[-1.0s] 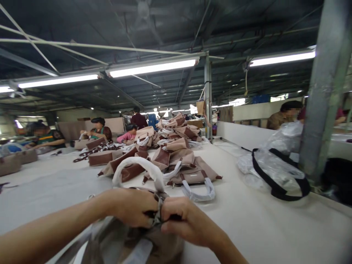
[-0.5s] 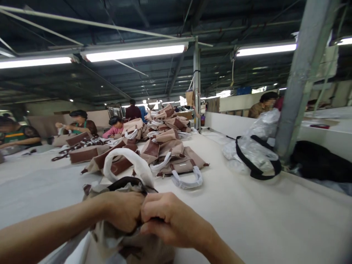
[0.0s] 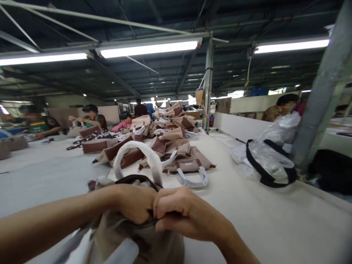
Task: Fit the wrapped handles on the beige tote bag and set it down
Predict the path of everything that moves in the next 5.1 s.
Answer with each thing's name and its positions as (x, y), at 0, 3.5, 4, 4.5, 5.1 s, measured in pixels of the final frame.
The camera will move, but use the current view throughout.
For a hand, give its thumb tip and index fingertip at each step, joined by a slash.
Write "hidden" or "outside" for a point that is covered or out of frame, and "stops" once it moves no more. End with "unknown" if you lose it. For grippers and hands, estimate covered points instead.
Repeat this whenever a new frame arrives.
beige tote bag with wrapped handles: (137, 231) hidden (143, 227) (141, 235) (130, 235)
right hand: (153, 233)/(166, 229) (167, 185)/(169, 183) (183, 230)/(167, 196) (182, 231)/(175, 223) (168, 202)/(167, 208)

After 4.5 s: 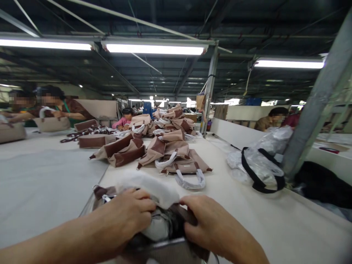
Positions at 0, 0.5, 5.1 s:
beige tote bag with wrapped handles: (151, 231) (142, 231) (129, 201)
left hand: (132, 232)/(139, 236) (157, 213)/(157, 225) (125, 208)/(129, 211)
right hand: (190, 229)/(183, 222) (177, 201)/(176, 207) (123, 226)/(113, 219)

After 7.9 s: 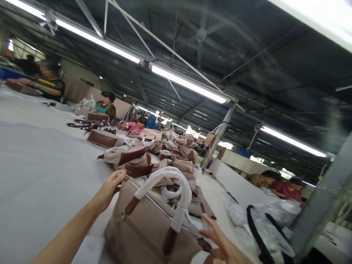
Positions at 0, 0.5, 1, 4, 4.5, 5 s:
beige tote bag with wrapped handles: (154, 227) (177, 196) (179, 242) hidden hidden hidden
beige tote bag with brown base: (124, 155) (124, 155) (124, 155) (132, 154) (137, 146) (175, 210)
left hand: (129, 173)/(127, 174) (144, 160)/(147, 162) (133, 250)/(160, 227) (126, 161)/(127, 149) (133, 143)/(132, 144) (191, 206)/(189, 208)
right hand: (206, 249)/(197, 216) (216, 216)/(217, 210) outside/(216, 253) unknown

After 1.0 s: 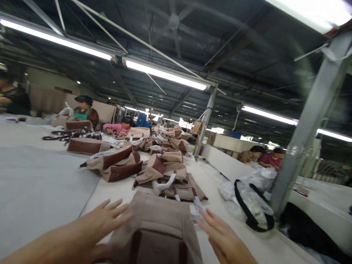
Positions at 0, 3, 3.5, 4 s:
beige tote bag with brown base: (109, 159) (115, 157) (118, 148) (159, 202)
left hand: (109, 251)/(138, 222) (109, 165)/(109, 153) (112, 146)/(111, 147) (173, 194)/(173, 196)

